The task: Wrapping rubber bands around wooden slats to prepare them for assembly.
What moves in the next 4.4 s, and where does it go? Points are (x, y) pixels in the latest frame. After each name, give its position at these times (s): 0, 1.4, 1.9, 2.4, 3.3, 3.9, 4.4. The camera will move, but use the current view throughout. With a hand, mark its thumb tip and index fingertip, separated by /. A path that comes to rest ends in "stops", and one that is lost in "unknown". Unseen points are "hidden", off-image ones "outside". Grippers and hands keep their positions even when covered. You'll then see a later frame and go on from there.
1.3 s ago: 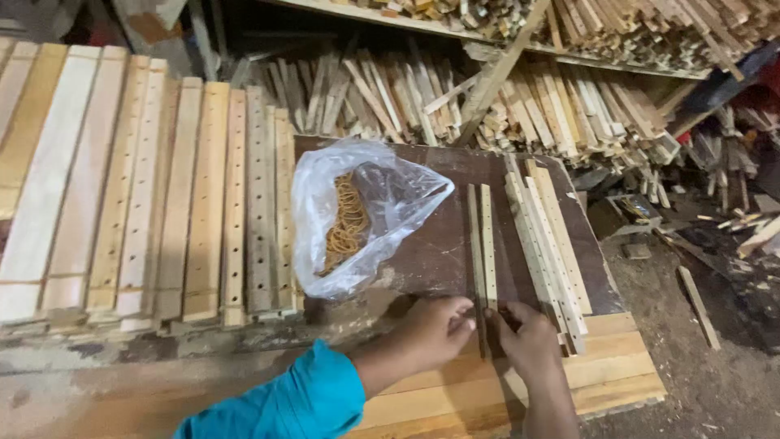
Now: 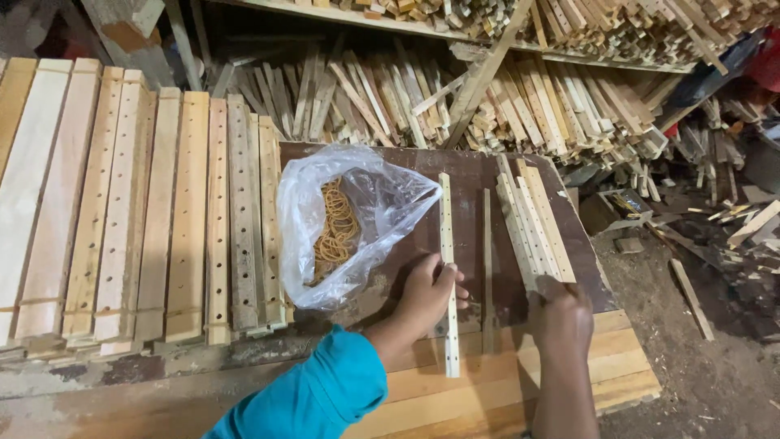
pair of drilled slats, pale and grey-brown: (448, 274) (450, 251) (368, 271) (356, 280) (335, 309) (332, 309) (337, 319)
left hand: (452, 266)/(452, 261) (448, 259)/(448, 251) (360, 284)/(360, 269) (355, 286)/(363, 261) (331, 280)/(344, 254) (324, 274)/(340, 278) (328, 272)/(342, 277)
right hand: (554, 313)/(563, 324) (461, 365)/(464, 341) (388, 394)/(389, 380) (390, 402)/(388, 353) (360, 433)/(350, 389) (371, 427)/(365, 399) (358, 219)/(351, 215)

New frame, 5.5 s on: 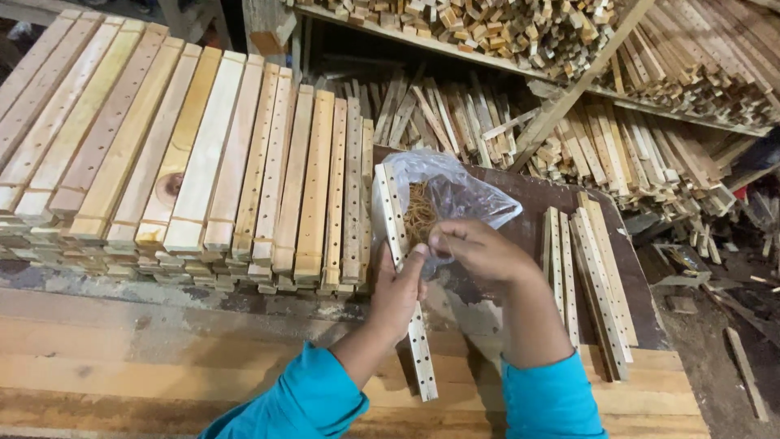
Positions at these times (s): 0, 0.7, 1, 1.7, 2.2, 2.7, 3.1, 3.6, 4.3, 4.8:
pair of drilled slats, pale and grey-brown: (406, 283) (410, 285) (409, 288) (417, 291) (411, 284) (421, 292) (424, 299) (459, 232) (380, 268) (401, 292)
tan rubber band: (431, 248) (436, 251) (435, 258) (432, 186) (424, 179) (439, 178) (443, 190) (531, 192) (444, 375) (419, 400)
left hand: (423, 250)/(392, 246) (427, 251)/(419, 252) (429, 260)/(420, 262) (425, 246)/(437, 269) (410, 235)/(428, 259) (429, 250)/(440, 272) (434, 253)/(444, 277) (398, 239)/(454, 230) (354, 225)/(385, 229) (396, 230)/(415, 242)
right hand: (433, 234)/(425, 251) (441, 260)/(439, 268) (455, 227)/(447, 242) (413, 179)/(409, 180) (495, 168)/(486, 166) (437, 172)/(436, 161) (441, 188)/(440, 173) (545, 186)/(536, 177) (444, 388)/(447, 371) (435, 226)/(431, 220)

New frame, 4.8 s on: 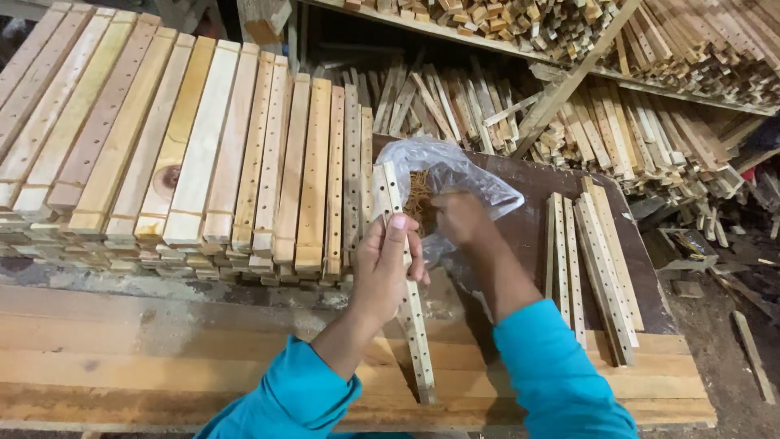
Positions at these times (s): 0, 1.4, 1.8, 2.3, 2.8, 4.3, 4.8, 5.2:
pair of drilled slats, pale and grey-brown: (405, 280) (405, 298) (406, 299) (417, 313) (414, 316) stops
tan rubber band: (425, 387) (406, 431) (411, 428) hidden hidden hidden hidden hidden
tan rubber band: hidden hidden hidden hidden (449, 262) (434, 200) (446, 200) (438, 205)
left hand: (398, 218)/(418, 230) (418, 227)/(428, 221) (417, 225)/(424, 219) (428, 241)/(431, 239) (437, 261)/(427, 248) (417, 236)/(435, 258) (430, 244)/(445, 269) (423, 235)/(441, 256)
right hand: (438, 213)/(434, 208) (385, 369)/(375, 331) (403, 266)/(407, 242) (432, 271)/(439, 276) (467, 250)/(465, 259) (437, 199)/(434, 207) (439, 209)/(436, 188) (450, 202)/(444, 223)

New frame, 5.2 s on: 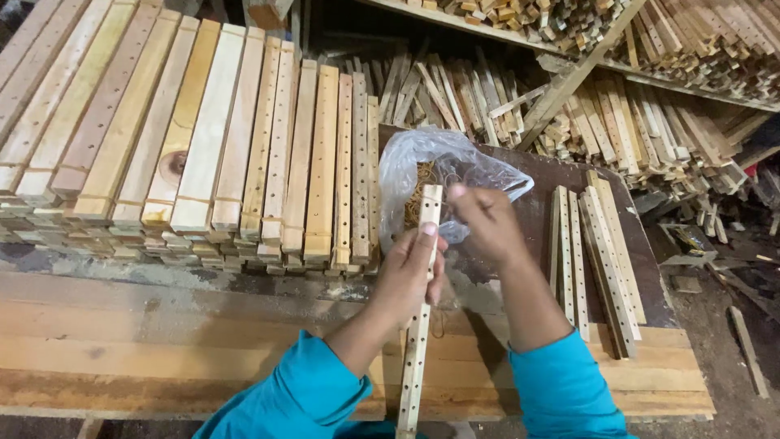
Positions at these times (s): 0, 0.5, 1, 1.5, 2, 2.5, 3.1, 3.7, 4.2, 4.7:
pair of drilled slats, pale and grey-brown: (419, 311) (430, 315) (429, 319) (433, 322) (451, 298) (460, 291) (420, 201) (294, 147) stops
tan rubber band: (444, 198) (456, 205) (449, 211) (453, 217) (508, 195) hidden hidden hidden hidden hidden
left hand: (430, 227)/(446, 248) (438, 235)/(454, 257) (447, 243)/(460, 262) (455, 246)/(460, 274) (468, 277)/(465, 262) (478, 280)/(469, 261) (426, 336)/(383, 262) (297, 251)/(283, 228) (299, 249)/(298, 235) (476, 339)/(470, 318)
right hand: (456, 194)/(449, 215) (493, 219)/(494, 189) (444, 202)/(442, 190) (453, 217)/(442, 200) (496, 210)/(512, 175) (510, 202)/(502, 185) (434, 127)/(443, 138) (278, 85)/(307, 107) (321, 102)/(318, 104) (553, 280)/(567, 286)

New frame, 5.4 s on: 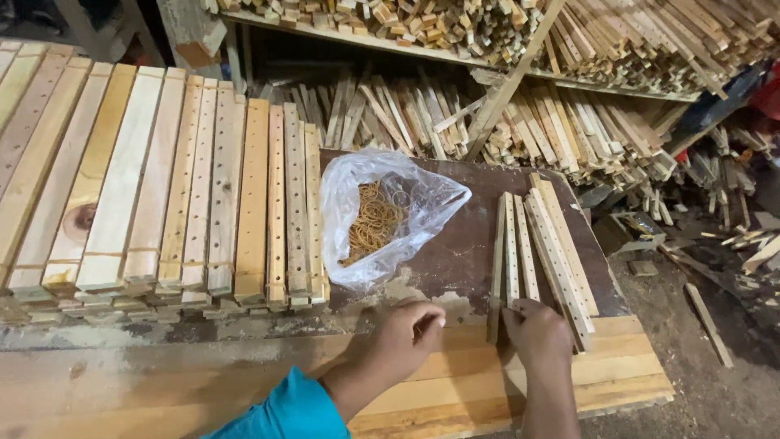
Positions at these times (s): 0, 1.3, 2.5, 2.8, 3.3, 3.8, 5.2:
pair of drilled slats, cream coloured: (519, 259) (413, 248) (373, 264) (355, 271) (360, 288) (377, 315) (374, 297)
tan rubber band: hidden hidden hidden hidden hidden (414, 308) (408, 191)
left hand: (438, 322)/(442, 322) (404, 274)/(418, 273) (376, 255)/(384, 270) (356, 240)/(369, 248) (369, 247)/(379, 265) (406, 300)/(404, 291) (377, 247)/(391, 274)
right hand: (507, 314)/(528, 309) (424, 329)/(418, 324) (377, 365)/(382, 321) (393, 354)/(389, 330) (392, 337)/(397, 333) (424, 310)/(414, 313) (479, 186)/(469, 184)

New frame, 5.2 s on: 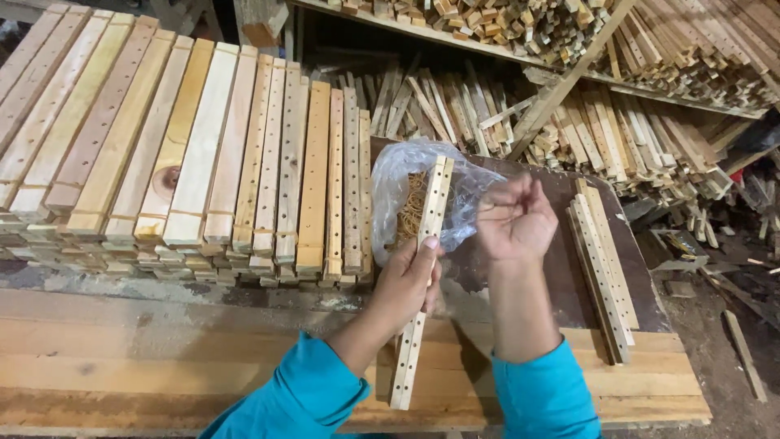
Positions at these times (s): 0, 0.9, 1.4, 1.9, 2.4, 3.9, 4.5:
pair of drilled slats, cream coloured: (422, 283) (427, 295) (443, 298) (471, 256) (418, 308) (413, 318) (412, 320)
tan rubber band: (463, 183) (459, 182) (495, 197) (461, 303) (422, 426) (433, 427) (395, 429)
tan rubber band: hidden hidden hidden hidden hidden (435, 251) (427, 208)
left hand: (433, 233)/(443, 261) (445, 254)/(450, 275) (452, 271)/(471, 274) (420, 239)/(437, 244) (417, 238)/(430, 243) (423, 258)/(416, 263) (428, 240)/(434, 249)
right hand: (538, 184)/(528, 180) (464, 174)/(463, 166) (500, 201)/(498, 183) (564, 323)/(568, 317) (464, 261)/(458, 259) (459, 228)/(452, 239) (428, 215)/(420, 203)

